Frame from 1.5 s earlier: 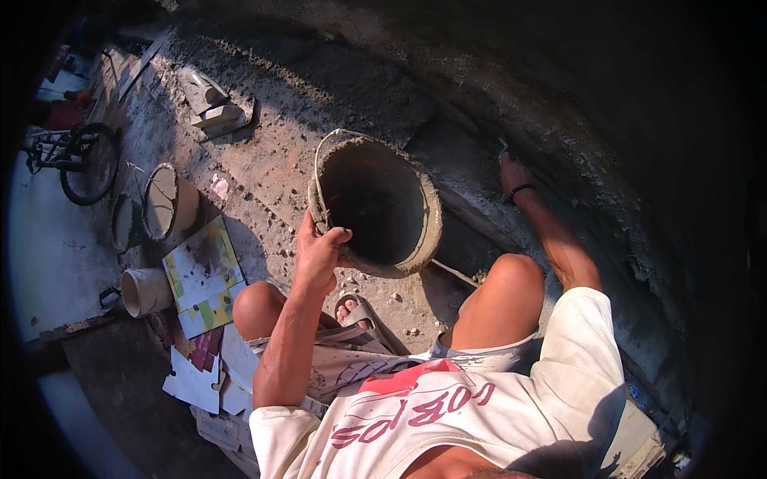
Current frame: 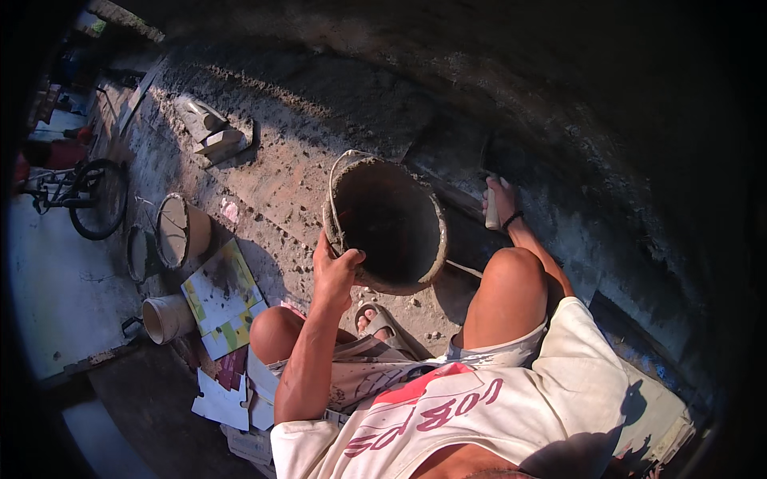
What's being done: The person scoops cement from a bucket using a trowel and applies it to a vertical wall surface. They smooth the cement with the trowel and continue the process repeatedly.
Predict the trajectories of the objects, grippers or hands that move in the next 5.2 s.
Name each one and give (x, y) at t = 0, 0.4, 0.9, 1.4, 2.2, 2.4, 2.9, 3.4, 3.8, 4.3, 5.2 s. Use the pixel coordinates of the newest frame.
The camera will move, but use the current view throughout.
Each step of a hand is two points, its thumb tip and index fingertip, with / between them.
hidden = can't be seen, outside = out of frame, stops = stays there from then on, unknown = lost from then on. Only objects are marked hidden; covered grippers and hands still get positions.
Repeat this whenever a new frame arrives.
cement-crusted bucket with wire handle: (385, 225) (391, 227) (404, 225) (423, 218) (453, 213) (456, 211) (426, 218) (423, 219) (417, 228) (430, 223) (446, 218)
pointed steel trowel: (487, 171) (480, 170) (473, 208) (500, 186) (509, 169) (501, 190) (458, 179) (486, 178) (498, 186) (515, 211) (512, 182)
left hand: (360, 253)/(346, 222) (361, 257)/(351, 224) (372, 251)/(363, 216) (392, 235)/(386, 207) (436, 216)/(427, 191) (437, 213)/(429, 189) (405, 234)/(392, 209) (396, 239)/(386, 215) (391, 247)/(382, 225) (403, 240)/(395, 214) (423, 233)/(417, 206)
right hand: (484, 177)/(485, 180) (488, 178)/(490, 176) (490, 219)/(490, 202) (516, 197)/(519, 184) (526, 183)/(528, 172) (515, 203)/(514, 187) (472, 182)/(473, 188) (491, 187)/(490, 189) (508, 195)/(507, 196) (528, 220)/(530, 206) (533, 192)/(534, 179)

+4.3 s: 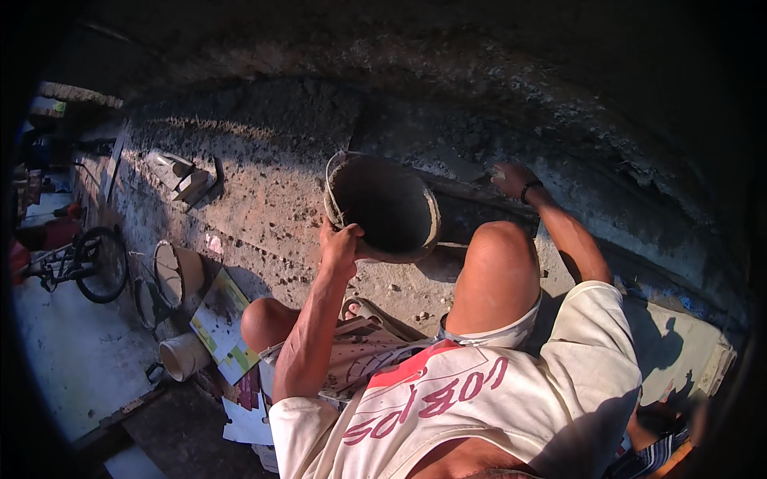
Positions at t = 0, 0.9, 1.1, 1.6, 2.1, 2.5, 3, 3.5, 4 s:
cement-crusted bucket with wire handle: (382, 208) (394, 200) (398, 192) (405, 190) (374, 202) (368, 213) (356, 224) (357, 225) (368, 223)
pointed steel trowel: (477, 175) (467, 147) (466, 140) (440, 173) (447, 162) (425, 158) (470, 158) (439, 167) (496, 190)
left hand: (358, 231)/(348, 208) (373, 219)/(364, 195) (376, 212)/(366, 189) (384, 206)/(373, 185) (355, 226)/(340, 207) (348, 238)/(334, 219) (337, 250)/(324, 234) (336, 253)/(323, 235) (344, 249)/(334, 229)
right hand: (492, 181)/(491, 166) (490, 152)/(489, 138) (489, 145)/(489, 132) (467, 176)/(454, 158) (464, 165)/(464, 169) (436, 163)/(437, 163) (482, 170)/(482, 173) (456, 171)/(459, 176) (510, 193)/(509, 180)

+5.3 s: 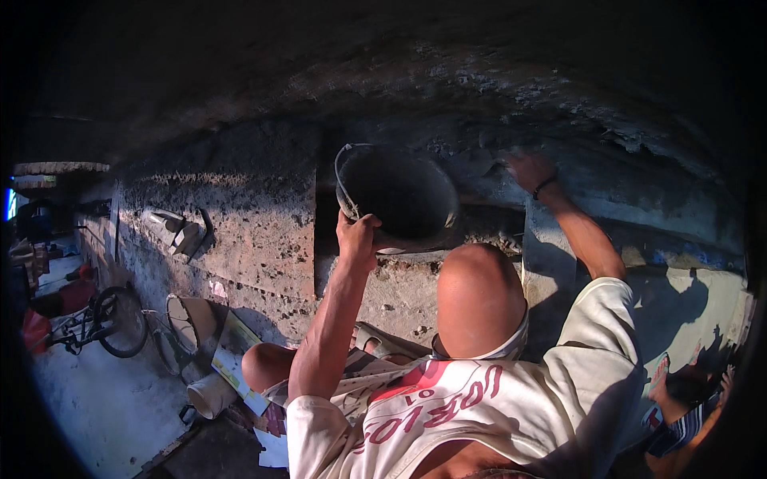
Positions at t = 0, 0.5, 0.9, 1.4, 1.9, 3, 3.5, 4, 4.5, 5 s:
cement-crusted bucket with wire handle: (397, 199) (406, 192) (405, 190) (394, 203) (370, 213) (372, 235) (371, 234) (375, 225) (377, 226) (371, 231)
pointed steel trowel: (491, 169) (474, 146) (471, 140) (472, 110) (491, 130) (561, 179) (593, 172) (534, 162) (549, 171) (509, 165)
left hand: (378, 220)/(366, 201) (387, 203)/(374, 186) (388, 196)/(375, 176) (376, 225)/(362, 204) (348, 242)/(336, 221) (350, 269)/(339, 242) (345, 268)/(333, 242) (352, 260)/(341, 232) (355, 257)/(343, 232) (350, 264)/(342, 236)
right hand: (512, 171)/(503, 152) (502, 153)/(492, 133) (502, 148)/(491, 127) (498, 130)/(481, 118) (512, 148)/(497, 133) (556, 210)/(566, 190) (569, 169)/(574, 171) (500, 170)/(520, 171) (518, 182)/(539, 183) (484, 196)/(504, 182)

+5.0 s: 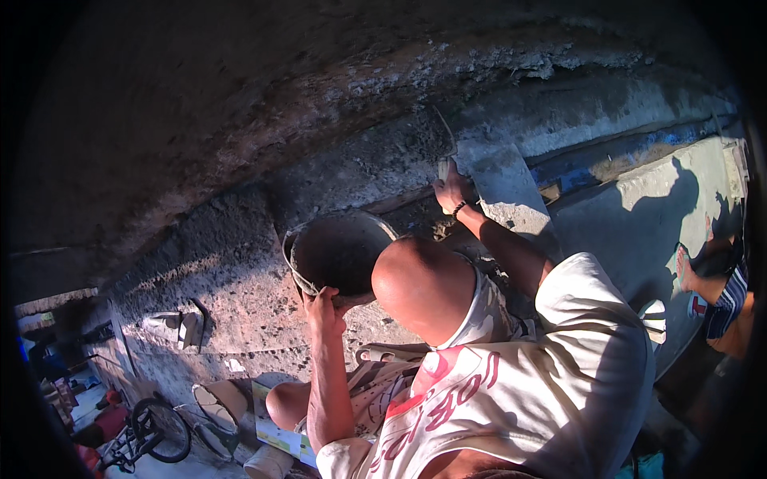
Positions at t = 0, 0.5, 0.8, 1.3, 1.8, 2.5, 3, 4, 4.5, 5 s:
pointed steel trowel: (448, 146) (433, 145) (457, 135) (435, 130) (480, 96) (496, 139) (428, 150) (466, 152) (422, 176) (415, 147)
right hand: (437, 184)/(451, 163) (414, 163)/(430, 147) (461, 171)/(466, 150) (438, 134)/(440, 136) (478, 110)/(480, 113) (471, 166)/(485, 154) (413, 183)/(428, 162) (478, 173)/(480, 162) (432, 172)/(431, 160) (435, 146)/(431, 131)

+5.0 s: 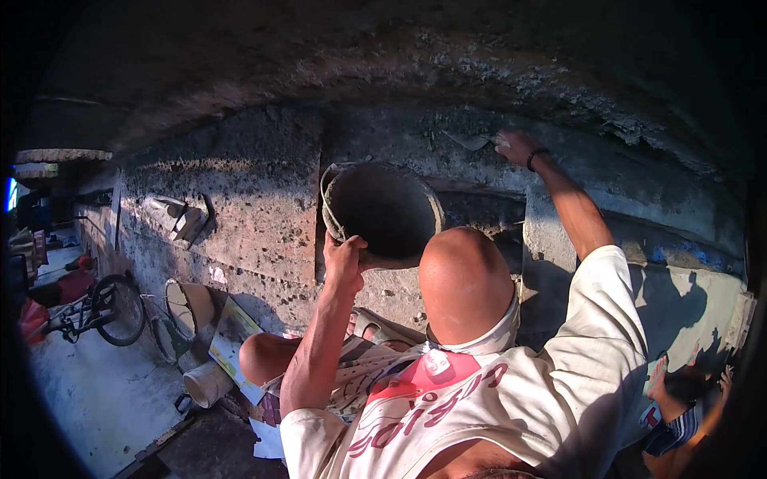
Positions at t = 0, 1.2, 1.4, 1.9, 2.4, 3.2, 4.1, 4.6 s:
cement-crusted bucket with wire handle: (382, 216) (359, 215) (355, 224) (373, 223) (366, 231) (375, 232) (396, 204) (414, 192)
pointed steel trowel: (479, 143) (438, 148) (465, 149) (447, 147) (468, 169) (508, 180) (503, 138) (458, 169)
left hand: (362, 243)/(348, 221) (338, 246)/(328, 229) (335, 255)/(322, 236) (350, 253)/(340, 236) (346, 260)/(336, 241) (352, 263)/(340, 241) (373, 232)/(361, 207) (391, 212)/(379, 191)
right hand: (498, 150)/(500, 135) (451, 151)/(453, 151) (482, 156)/(487, 149) (460, 152)/(463, 151) (484, 170)/(487, 161) (526, 184)/(519, 169) (519, 148)/(515, 131) (491, 176)/(475, 154)

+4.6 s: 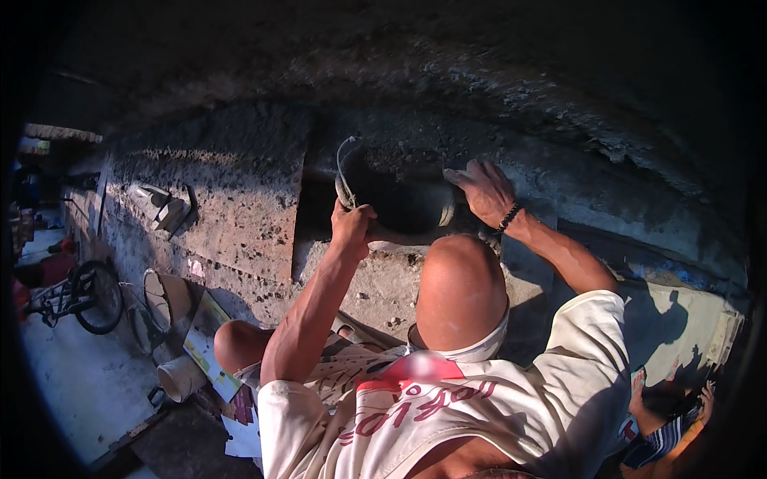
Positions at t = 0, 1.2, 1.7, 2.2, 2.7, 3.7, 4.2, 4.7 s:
cement-crusted bucket with wire handle: (395, 195) (359, 227) (357, 224) (352, 230) (369, 219) (392, 196) (335, 216) (329, 223)
pointed steel trowel: (440, 175) (449, 183) (451, 159) (475, 193) (480, 167) (510, 168) (471, 173) (481, 190)
left hand: (371, 214)/(361, 192) (331, 252)/(323, 231) (329, 254)/(319, 232) (327, 260)/(317, 237) (342, 246)/(337, 220) (364, 218)/(356, 196) (309, 244)/(301, 220) (302, 250)/(296, 232)
right hand: (473, 184)/(458, 162) (464, 184)/(465, 178) (465, 164)/(468, 158) (492, 197)/(490, 180) (501, 178)/(501, 165) (499, 197)/(510, 184) (452, 182)/(470, 175) (449, 177)/(456, 182)

